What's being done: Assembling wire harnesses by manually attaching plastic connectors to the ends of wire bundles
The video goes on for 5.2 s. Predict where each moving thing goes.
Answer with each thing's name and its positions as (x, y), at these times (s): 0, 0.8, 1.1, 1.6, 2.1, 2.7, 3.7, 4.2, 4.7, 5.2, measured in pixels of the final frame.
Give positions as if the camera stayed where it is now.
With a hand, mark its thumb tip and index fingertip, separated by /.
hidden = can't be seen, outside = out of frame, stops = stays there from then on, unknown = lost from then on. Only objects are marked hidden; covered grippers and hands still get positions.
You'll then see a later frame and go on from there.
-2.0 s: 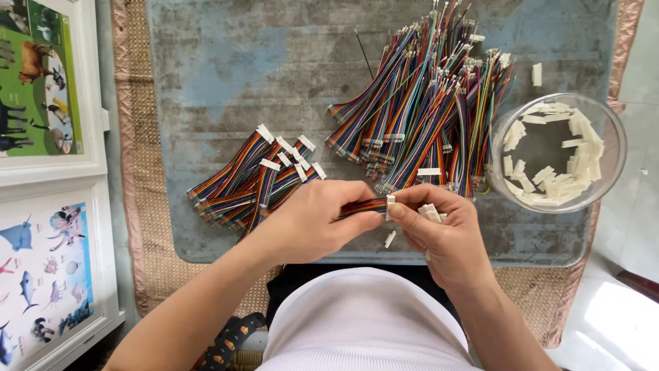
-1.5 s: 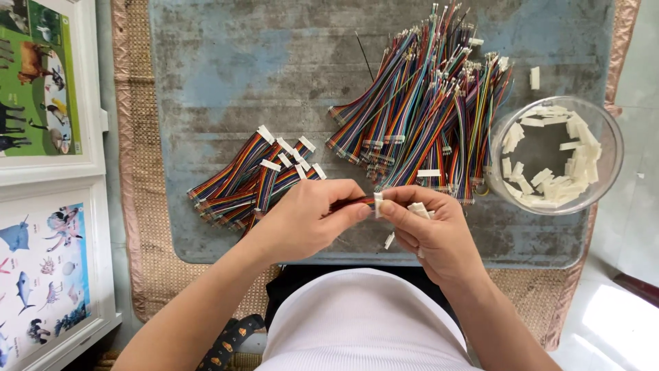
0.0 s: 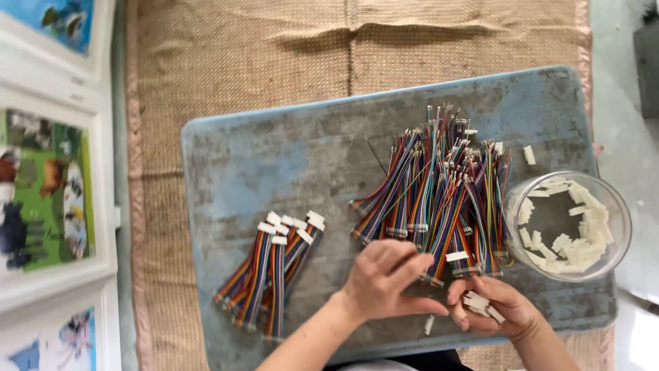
rainbow ribbon wire bundle: hidden (455, 216) (457, 236) (432, 278) (448, 300) (468, 273) outside outside outside (414, 351)
handful of white plastic connectors: (481, 306) (465, 318) (456, 333) (469, 354) (486, 352) (509, 350) hidden hidden hidden (471, 316)
left hand: (445, 315)/(428, 261) (413, 258)/(422, 239) (420, 263)/(423, 244) (406, 298)/(398, 296) (424, 275)/(445, 298) (486, 347)/(491, 323) (505, 351)/(512, 352) (494, 354)/(494, 359) (476, 342)/(478, 340) (449, 332)/(457, 331)
right hand: (475, 281)/(449, 301) (460, 291)/(426, 305) (453, 301)/(417, 310) (461, 314)/(423, 331) (451, 350)/(459, 366) (472, 339)/(498, 368) (512, 314)/(488, 315) (481, 316)/(466, 325) (477, 315)/(454, 317) (469, 310)/(447, 288)

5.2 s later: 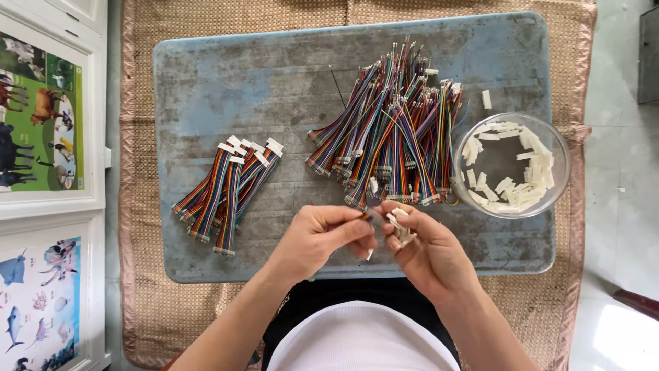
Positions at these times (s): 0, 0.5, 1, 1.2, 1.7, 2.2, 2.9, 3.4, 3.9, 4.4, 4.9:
rainbow ribbon wire bundle: (335, 242) (342, 256) (339, 252) (340, 256) (325, 261) (325, 259) (323, 258) (321, 258) (324, 254) (320, 256) (318, 257)
handful of white plastic connectors: (401, 227) (400, 257) (417, 252) (418, 252) (425, 248) (426, 248) (426, 249) (425, 242) (423, 237) (414, 237) (407, 236)
left hand: (368, 226)/(377, 227) (374, 249)/(385, 249) (374, 249)/(382, 251) (377, 256)/(376, 268) (371, 255)/(364, 268) (370, 253)/(365, 266) (367, 253)/(359, 267) (368, 253)/(352, 266) (365, 255)/(366, 263) (364, 253)/(366, 257) (360, 256)/(363, 262)
right hand: (398, 219)/(383, 203) (388, 234)/(371, 222) (388, 244)/(379, 229) (386, 251)/(375, 235) (391, 250)/(381, 236) (393, 248)/(382, 234) (391, 250)/(381, 234) (387, 247)/(381, 230) (386, 242)/(385, 228) (380, 245)/(379, 231) (378, 248)/(376, 236)

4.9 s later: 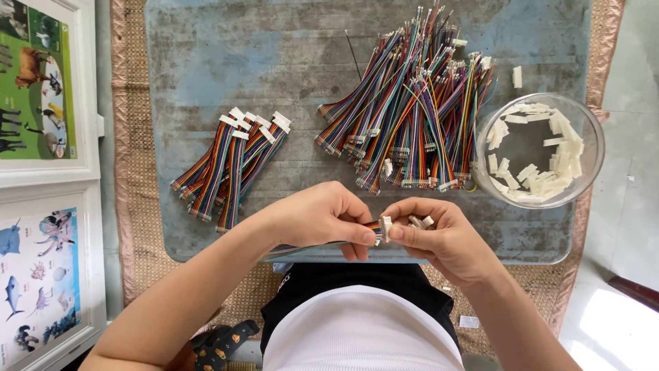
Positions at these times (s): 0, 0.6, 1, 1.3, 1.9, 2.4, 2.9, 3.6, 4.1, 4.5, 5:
rainbow ribbon wire bundle: (327, 240) (328, 231) (329, 229) (336, 221) (286, 190) (245, 175) stops
rainbow ribbon wire bundle: hidden hidden hidden (422, 134) (422, 134) (416, 139) (393, 201) (395, 159) (372, 190) (367, 239) (363, 245)
handful of white plastic connectors: (420, 222) (424, 225) (415, 229) (422, 218) (430, 202) (455, 203) (434, 264) hidden hidden hidden hidden
left hand: (372, 241)/(374, 247) (367, 235)/(365, 251) (366, 236)/(363, 248) (374, 222)/(362, 237) (331, 174)/(332, 179) (414, 180)/(405, 201) (405, 202)/(402, 209) (416, 218)/(428, 207) (364, 134)/(382, 128) (416, 210)/(410, 224) (408, 213)/(411, 214)
right hand: (389, 232)/(387, 220) (383, 232)/(383, 220) (378, 231)/(376, 224) (383, 220)/(385, 209) (405, 196)/(404, 193) (432, 185)/(434, 182) (436, 224)/(391, 250) (405, 227)/(411, 253) (384, 255)/(369, 258) (417, 186)/(401, 186) (417, 183)/(398, 188)

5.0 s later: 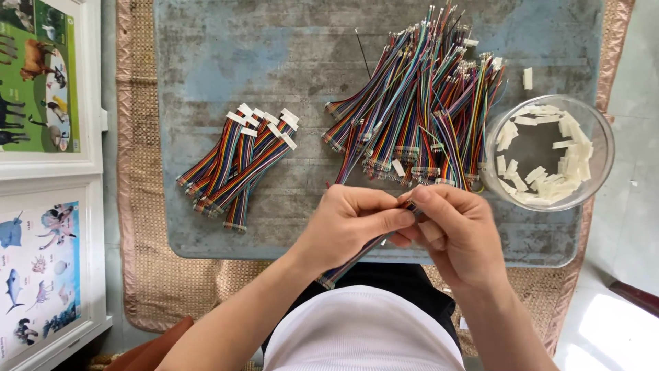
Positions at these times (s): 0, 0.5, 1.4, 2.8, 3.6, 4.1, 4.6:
rainbow ribbon wire bundle: (366, 247) (356, 238) (351, 245) (337, 250) stops
handful of white plastic connectors: hidden hidden (418, 225) (432, 248) (424, 258) (422, 253) (422, 247)
left hand: (411, 216)/(414, 218) (401, 211)/(404, 211) (393, 235)/(401, 232) (383, 256)/(384, 259) (386, 252)/(387, 255) (388, 252)/(389, 255) (385, 250)/(374, 262)
right hand: (420, 187)/(401, 191) (433, 182)/(399, 177) (406, 230)/(398, 209) (412, 245)/(402, 234) (409, 243)/(396, 235) (406, 229)/(394, 227) (409, 226)/(399, 223)

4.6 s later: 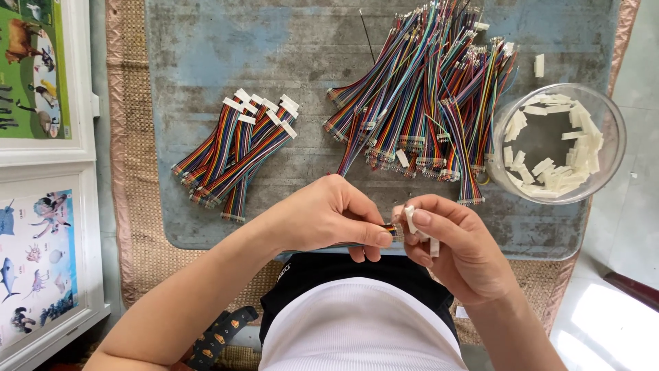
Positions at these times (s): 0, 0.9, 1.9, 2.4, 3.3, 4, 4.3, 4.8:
rainbow ribbon wire bundle: (338, 239) (337, 238) (346, 224) (339, 247) (334, 247) (333, 243) (333, 241) (336, 234)
handful of white plastic connectors: (427, 239) (435, 240) (430, 220) (423, 230) (441, 235) (442, 232) (444, 231) (441, 225)
left hand: (390, 242)/(378, 254) (385, 239)/(373, 255) (390, 221)/(384, 237) (386, 223)/(389, 235) (385, 249)/(390, 252) (384, 246)/(384, 250) (384, 244)/(383, 250) (382, 236)/(383, 242)
right hand: (414, 217)/(404, 214) (422, 211)/(413, 207) (403, 215)/(391, 206) (425, 195)/(389, 199) (407, 237)/(396, 224) (406, 237)/(395, 221) (409, 236)/(398, 220) (407, 232)/(400, 215)

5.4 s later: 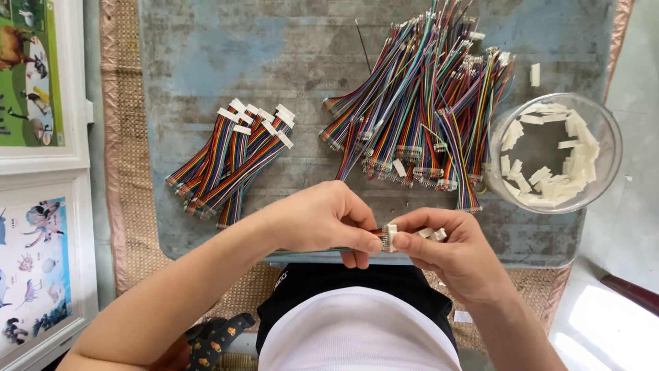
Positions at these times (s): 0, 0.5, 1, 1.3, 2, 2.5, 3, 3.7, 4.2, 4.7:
rainbow ribbon wire bundle: (332, 245) (327, 245) (338, 233) (336, 231) (298, 199) (251, 179) stops
rainbow ribbon wire bundle: (348, 161) (348, 161) (348, 161) (348, 161) (348, 161) (343, 167) (387, 161) (368, 163) (367, 164) (359, 170)
handful of white plastic connectors: (432, 234) (430, 238) (434, 237) (429, 234) (428, 210) hidden hidden (410, 241) stops
left hand: (374, 248)/(376, 253) (374, 245)/(373, 256) (378, 236)/(370, 246) (376, 230)/(358, 247) (335, 187)/(343, 190) (345, 181)/(338, 180) (376, 233)/(379, 196) (379, 220)/(394, 206) (383, 218)/(394, 204) (379, 209)/(391, 190)
right hand: (395, 242)/(391, 230) (390, 239)/(387, 228) (395, 235)/(393, 225) (386, 231)/(388, 221) (389, 194)/(384, 189) (367, 214)/(361, 200) (370, 234)/(365, 248) (374, 235)/(375, 242) stops

